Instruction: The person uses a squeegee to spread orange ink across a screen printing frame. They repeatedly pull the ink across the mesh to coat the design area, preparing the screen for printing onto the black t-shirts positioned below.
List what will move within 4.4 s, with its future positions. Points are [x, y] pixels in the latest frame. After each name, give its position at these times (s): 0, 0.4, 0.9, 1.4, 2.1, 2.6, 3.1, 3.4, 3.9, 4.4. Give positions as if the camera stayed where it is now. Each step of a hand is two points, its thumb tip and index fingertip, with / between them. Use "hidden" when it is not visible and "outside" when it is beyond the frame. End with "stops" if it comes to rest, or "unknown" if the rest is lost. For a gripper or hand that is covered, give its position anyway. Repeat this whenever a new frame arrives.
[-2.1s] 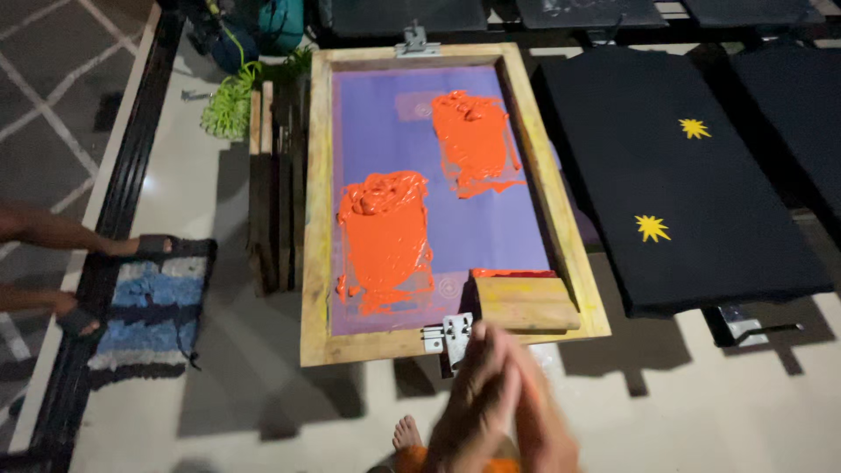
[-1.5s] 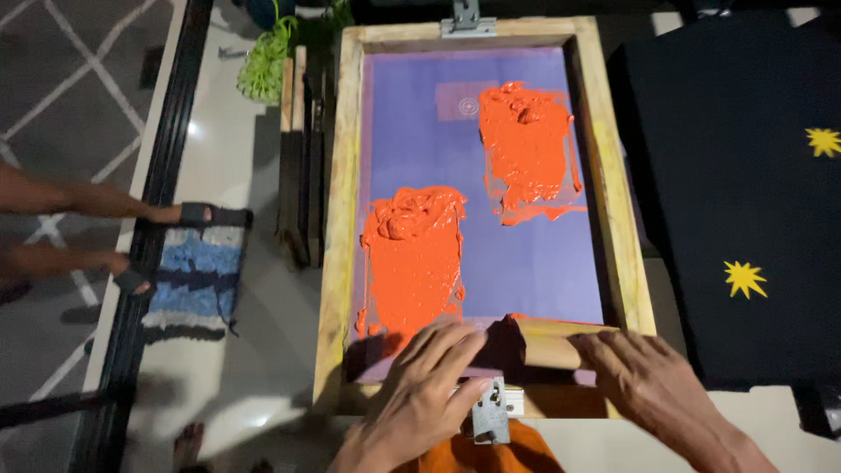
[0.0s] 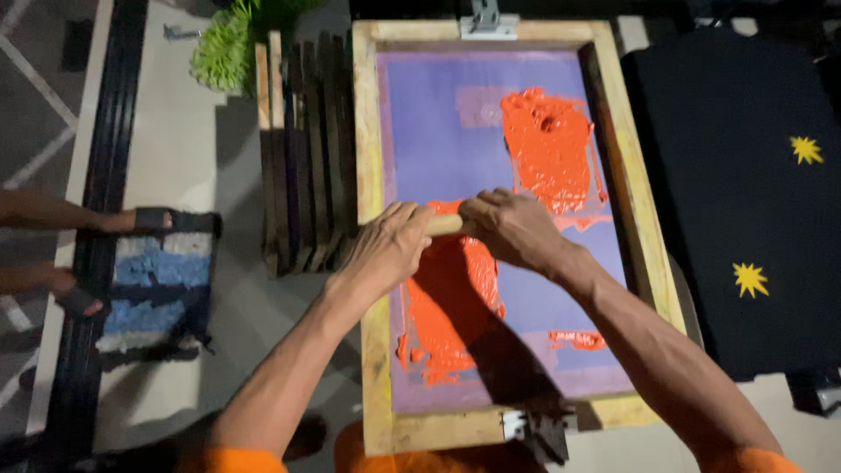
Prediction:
wooden squeegee: [449, 227] [445, 228] [447, 271] [452, 351] [447, 272] [445, 242] [454, 355] [459, 328] [449, 250] [456, 352]
left hand: [426, 244]/[426, 228] [427, 243]/[423, 227] [427, 281]/[425, 273] [433, 358]/[430, 357] [435, 285]/[437, 271] [430, 255]/[428, 246] [428, 360]/[440, 359] [444, 343]/[453, 316] [427, 251]/[435, 242] [443, 358]/[443, 356]
right hand: [471, 229]/[472, 219] [466, 232]/[472, 225] [470, 275]/[472, 267] [483, 344]/[476, 340] [475, 284]/[466, 275] [475, 244]/[477, 241] [490, 361]/[490, 358] [504, 332]/[488, 326] [476, 254]/[472, 242] [489, 356]/[488, 350]

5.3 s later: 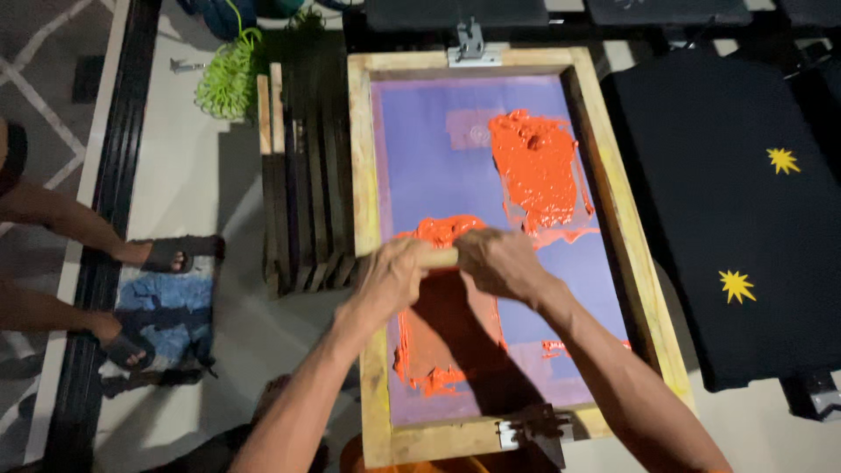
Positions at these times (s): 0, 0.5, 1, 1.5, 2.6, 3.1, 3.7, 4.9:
wooden squeegee: [440, 260] [452, 368] [441, 249] [448, 338] [554, 153] [531, 128] [553, 211] [559, 182]
left hand: [427, 266]/[426, 258] [435, 386]/[432, 381] [424, 261]/[426, 250] [434, 341]/[433, 340] [538, 162]/[542, 148] [515, 138]/[519, 125] [539, 223]/[536, 211] [547, 192]/[541, 182]
right hand: [468, 263]/[467, 256] [483, 391]/[471, 360] [469, 258]/[468, 250] [474, 343]/[477, 338] [577, 164]/[585, 155] [548, 138]/[557, 128] [571, 221]/[584, 213] [580, 195]/[591, 186]

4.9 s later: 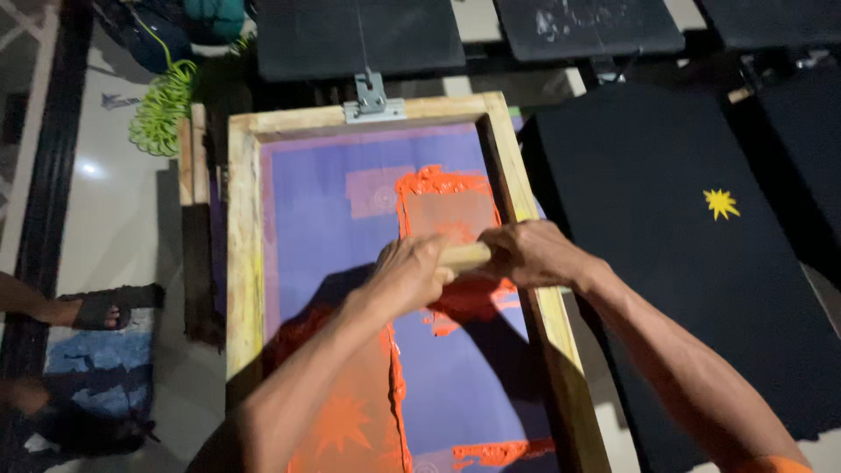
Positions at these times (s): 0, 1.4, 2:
wooden squeegee: [465, 259] [446, 173] [462, 292]
left hand: [450, 273]/[445, 261] [429, 184]/[431, 169] [440, 308]/[441, 294]
right hand: [491, 271]/[503, 259] [466, 187]/[470, 169] [486, 305]/[495, 293]

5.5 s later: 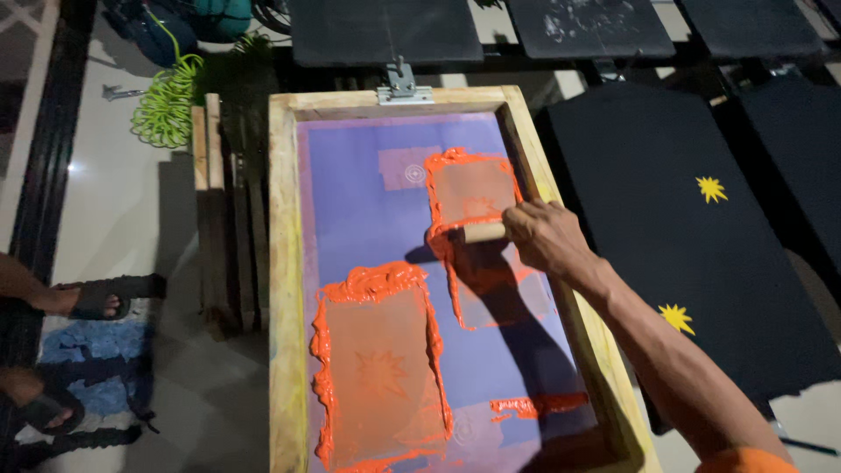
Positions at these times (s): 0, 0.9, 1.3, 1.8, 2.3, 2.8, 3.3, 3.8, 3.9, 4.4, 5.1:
wooden squeegee: [486, 235] [484, 237] [382, 408] [373, 471] outside [379, 451] [376, 298] [442, 349] [431, 336] [379, 330] [410, 314]
right hand: [517, 233]/[513, 227] [510, 263]/[511, 233] [404, 406]/[409, 390] [403, 464]/[402, 463] outside/[445, 470] [416, 448]/[398, 439] [411, 300]/[403, 299] [464, 339]/[458, 332] [447, 322]/[442, 320] [402, 326]/[383, 323] [434, 324]/[437, 309]

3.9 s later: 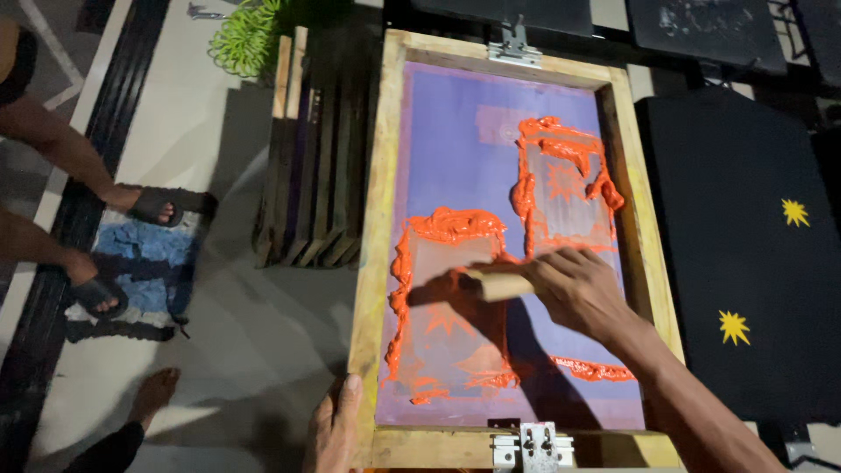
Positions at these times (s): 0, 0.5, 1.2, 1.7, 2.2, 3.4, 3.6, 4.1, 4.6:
wooden squeegee: [513, 284] [464, 267] [496, 259] [460, 262] [499, 264] [450, 384] [452, 337] [469, 221] [546, 219]
left hand: [351, 380]/[363, 380] [354, 381]/[349, 390] [355, 381]/[360, 406] [356, 380]/[363, 409] [353, 381]/[364, 403] [354, 379]/[370, 400] [355, 380]/[370, 404] [353, 380]/[359, 410] [351, 378]/[365, 396]
right hand: [531, 273]/[526, 270] [487, 268]/[470, 262] [518, 273]/[524, 259] [491, 257]/[488, 257] [539, 290]/[535, 265] [484, 391]/[476, 375] [479, 342]/[478, 335] [484, 231]/[507, 217] [565, 249]/[576, 230]

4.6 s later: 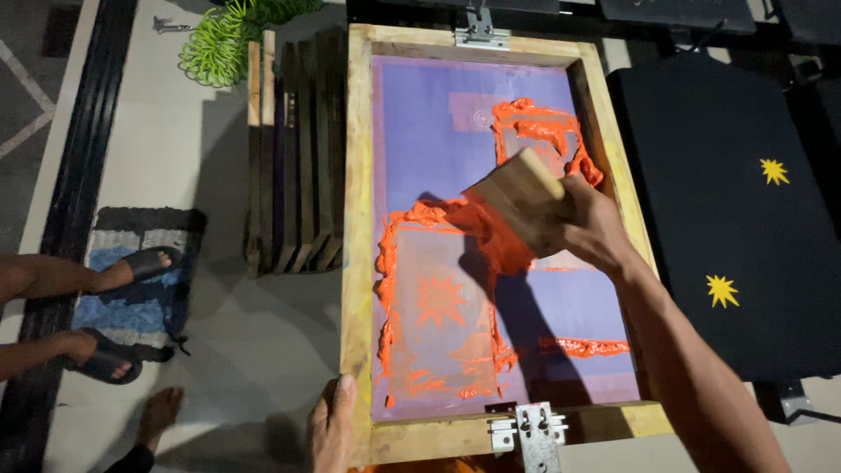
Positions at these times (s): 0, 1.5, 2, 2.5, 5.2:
wooden squeegee: [523, 204] [614, 392] stops
right hand: [544, 231]/[553, 212] [665, 316]/[639, 345] [668, 328]/[655, 366] [669, 324]/[667, 367] [667, 326]/[638, 357]

